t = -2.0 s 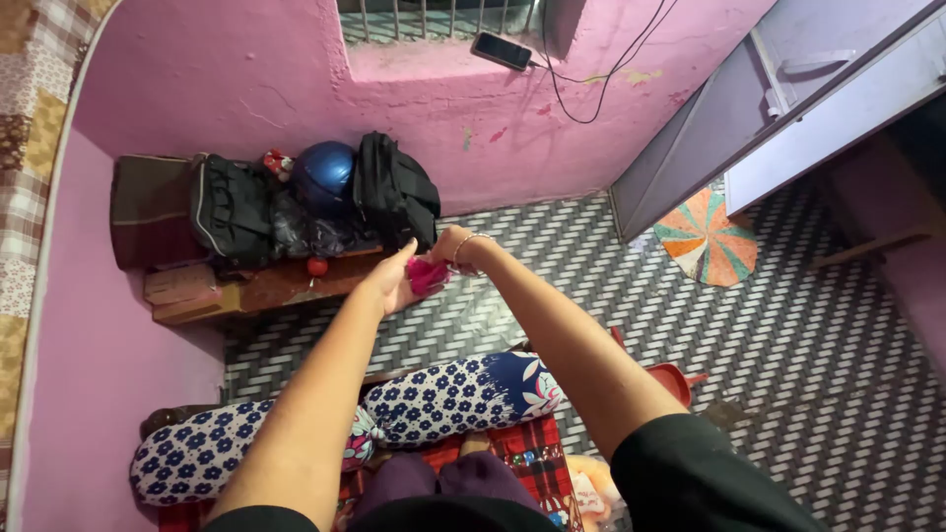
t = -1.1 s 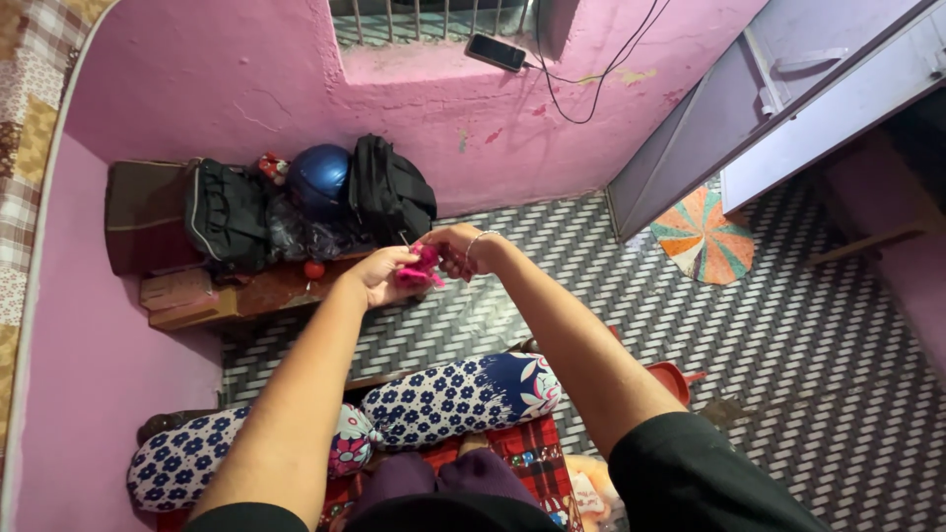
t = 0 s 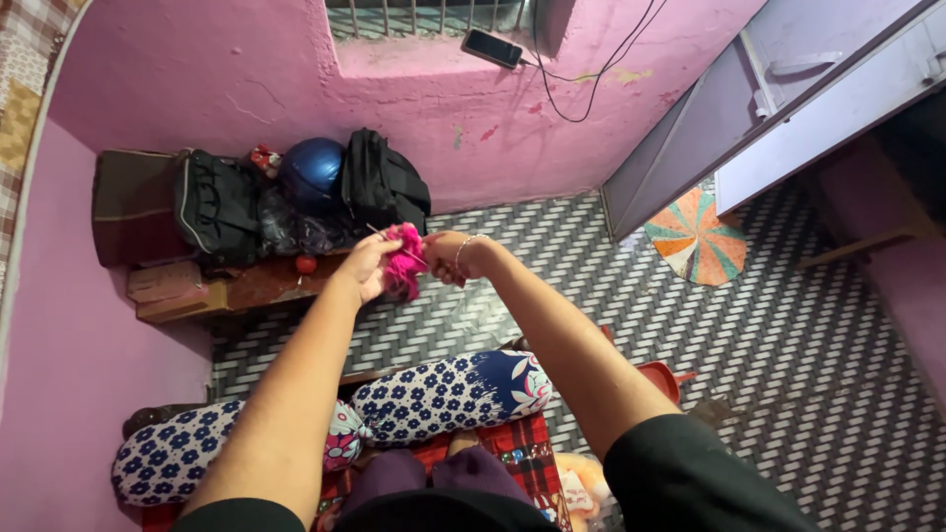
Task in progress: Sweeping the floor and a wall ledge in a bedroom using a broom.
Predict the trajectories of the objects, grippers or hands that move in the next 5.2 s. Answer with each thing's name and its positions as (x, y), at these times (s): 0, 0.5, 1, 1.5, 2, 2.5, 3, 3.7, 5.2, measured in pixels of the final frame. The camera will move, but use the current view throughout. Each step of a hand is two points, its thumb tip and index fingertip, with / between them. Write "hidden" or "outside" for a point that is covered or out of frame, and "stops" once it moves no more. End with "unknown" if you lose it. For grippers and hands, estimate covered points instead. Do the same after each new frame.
bright pink yarn flower: (404, 259) (397, 251) (420, 256) (466, 273) (528, 294) (577, 367) (634, 505) outside outside
left hand: (399, 239)/(405, 228) (390, 237)/(392, 228) (418, 249)/(422, 241) (462, 267)/(469, 262) (524, 289)/(529, 287) (577, 362)/(582, 364) (634, 476)/(634, 477) outside outside
right hand: (430, 268)/(419, 259) (413, 262)/(415, 244) (432, 263)/(426, 254) (482, 277)/(474, 264) (542, 301)/(540, 298) (589, 383)/(588, 374) (638, 526)/(641, 521) outside outside

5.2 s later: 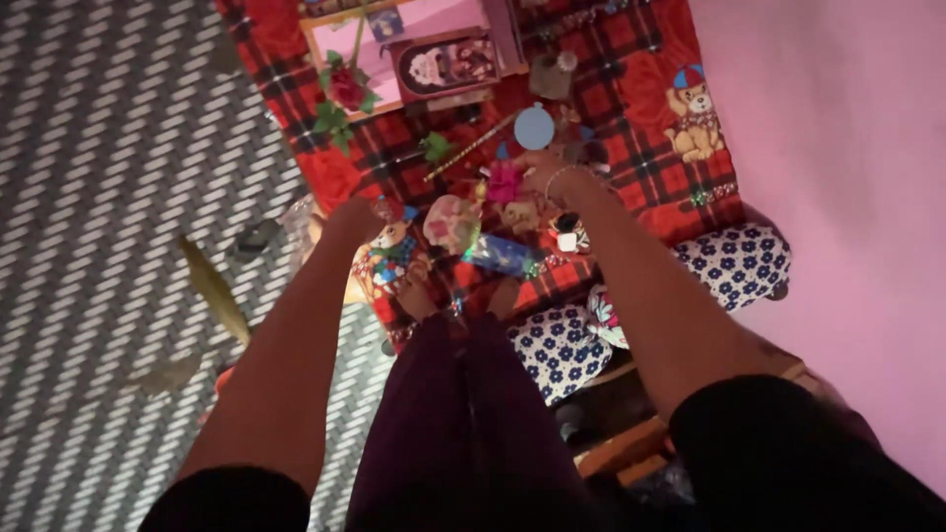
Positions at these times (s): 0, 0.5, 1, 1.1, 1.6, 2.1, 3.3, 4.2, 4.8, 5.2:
bright pink yarn flower: (504, 180) (526, 191) (526, 225) (521, 222) (504, 199) (504, 199) (504, 199) (504, 199) hidden hidden
left hand: (380, 219)/(369, 216) (427, 214)/(416, 207) (456, 226)/(452, 225) (459, 223)/(454, 222) (467, 222)/(460, 218) (458, 218)/(449, 214) (605, 132)/(614, 101) outside outside outside
right hand: (519, 184)/(514, 169) (537, 200)/(538, 189) (531, 230)/(529, 207) (529, 232)/(529, 230) (528, 231)/(532, 236) (537, 223)/(538, 226) (684, 270)/(688, 261) outside outside outside

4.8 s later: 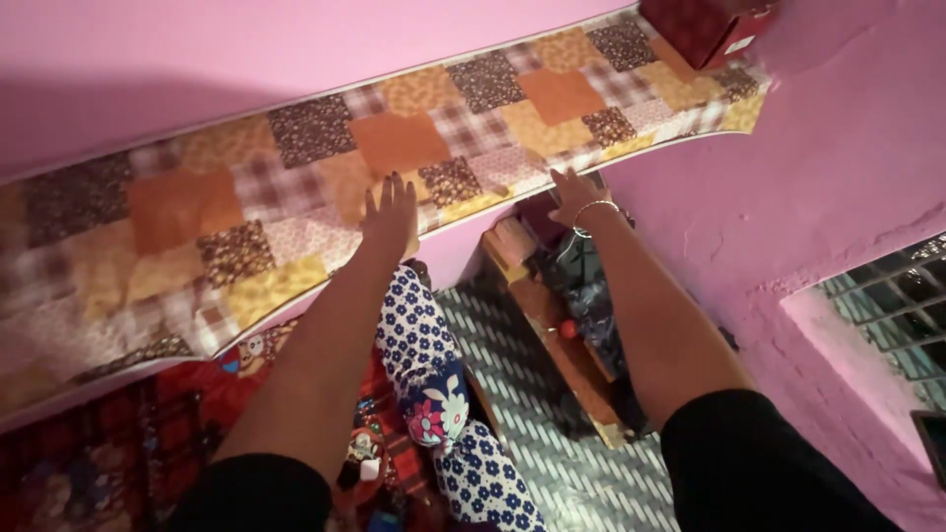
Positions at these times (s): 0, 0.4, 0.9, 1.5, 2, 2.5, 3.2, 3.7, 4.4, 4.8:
left hand: (407, 226)/(410, 184) (402, 203)/(401, 173) (417, 246)/(404, 179) (442, 209)/(415, 170) (500, 163)/(489, 117) (532, 118)/(524, 87) (580, 87)/(569, 61) (594, 67)/(584, 47) (611, 68)/(590, 36) (614, 69)/(592, 35)
right hand: (548, 216)/(550, 168) (525, 185)/(537, 151) (529, 183)/(547, 147) (529, 183)/(550, 149) (566, 140)/(597, 109) (577, 137)/(609, 109) (578, 134)/(611, 110) (620, 103)/(640, 91) (717, 23)/(726, 17) (724, 13)/(764, 0)

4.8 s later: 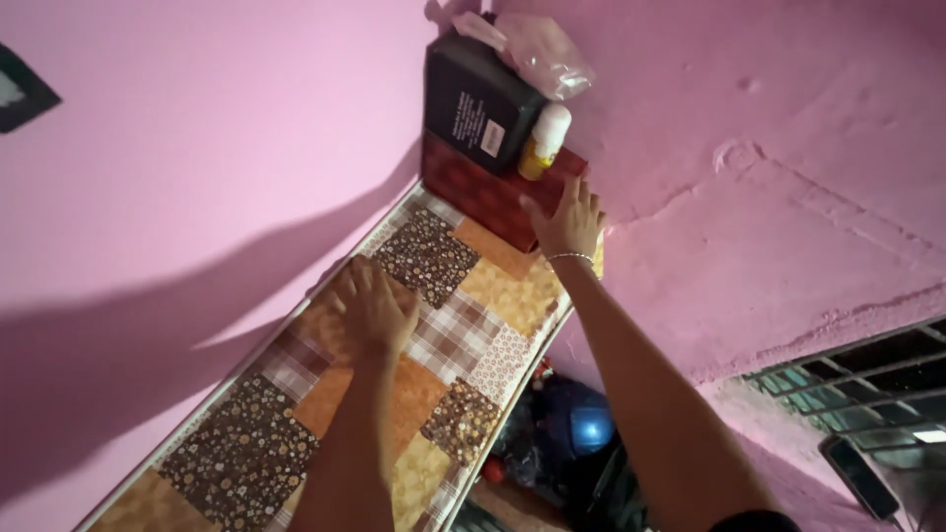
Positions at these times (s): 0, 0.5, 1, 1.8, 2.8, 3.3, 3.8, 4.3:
yellow bottle with white cap: (544, 142) (544, 142) (547, 134) (543, 133) (445, 251) stops
right hand: (527, 200)/(566, 175) (506, 187)/(565, 154) (518, 156)/(552, 132) (508, 131)/(559, 90) (427, 258)/(447, 230) (509, 185)/(543, 168) (551, 71)/(531, 104) (589, 45)/(537, 77)

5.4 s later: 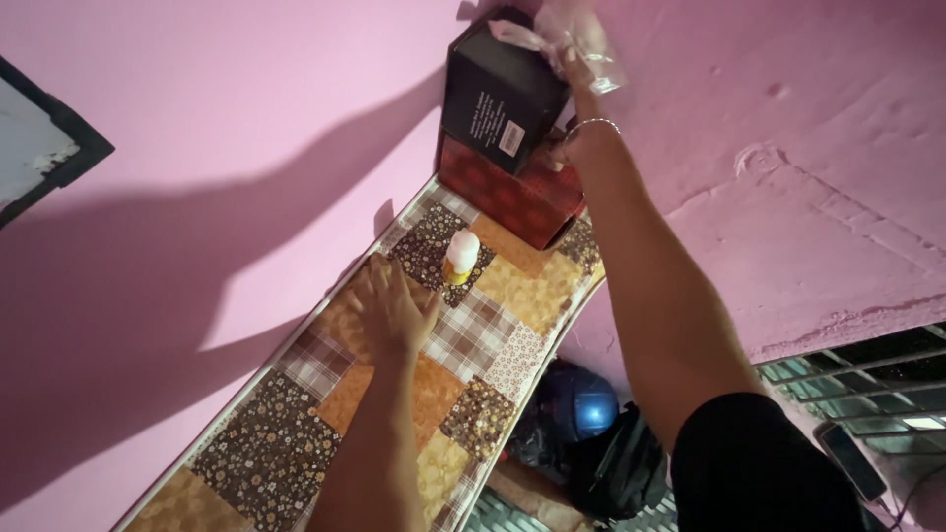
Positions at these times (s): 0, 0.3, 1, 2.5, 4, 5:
yellow bottle with white cap: (461, 256) (461, 256) (461, 256) (457, 253) (558, 430) (562, 428)
black cardboard box: (504, 92) (503, 87) (500, 94) (637, 279) outside outside
knotted pink plastic bag: (579, 44) (587, 40) (586, 50) (725, 244) outside outside
left hand: (440, 296)/(390, 260) (440, 297)/(390, 259) (442, 297)/(391, 260) (471, 280)/(414, 230) (556, 450)/(552, 417) (558, 451)/(546, 418)
right hand: (570, 48)/(574, 112) (572, 42)/(557, 82) (552, 58)/(535, 78) (697, 268)/(660, 262) outside outside

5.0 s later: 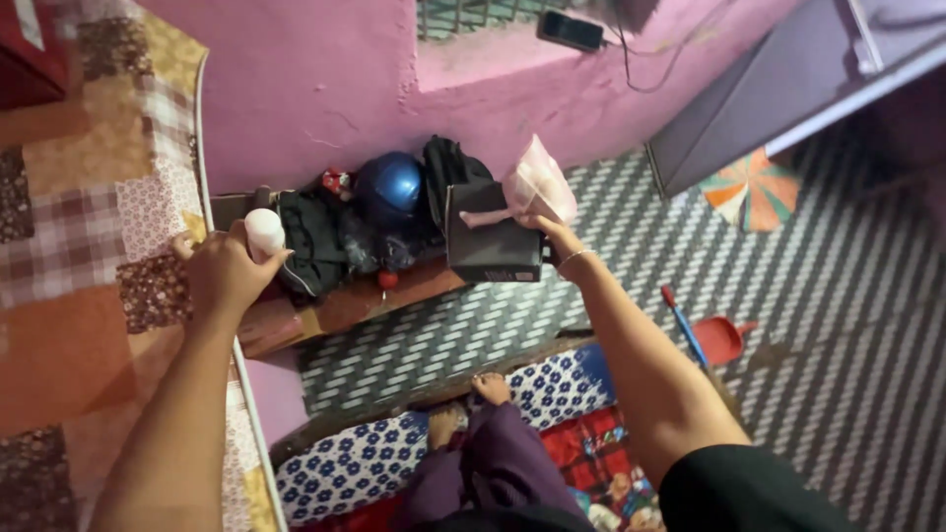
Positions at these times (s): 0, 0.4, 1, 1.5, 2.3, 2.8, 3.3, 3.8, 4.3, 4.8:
yellow bottle with white cap: (265, 235) (264, 222) (443, 269) (482, 271) (672, 352) (826, 418) (838, 432) (861, 427) (872, 405) (867, 418)
black cardboard box: (494, 232) (540, 275) (631, 342) (697, 388) (777, 484) outside outside outside outside (923, 531)
knotted pink plastic bag: (540, 185) (598, 240) (704, 325) (782, 396) (858, 518) outside outside outside outside outside
left hand: (290, 253)/(250, 241) (292, 249)/(252, 239) (454, 293)/(441, 268) (492, 299)/(479, 274) (673, 382)/(685, 354) (825, 442)/(837, 421) (837, 454)/(846, 434) (862, 444)/(873, 427) (880, 425)/(885, 404) (878, 442)/(884, 413)
right hand: (526, 220)/(519, 218) (577, 271)/(569, 267) (671, 349)/(659, 344) (740, 410)/(732, 398) (820, 518)/(794, 496) outside outside outside outside outside

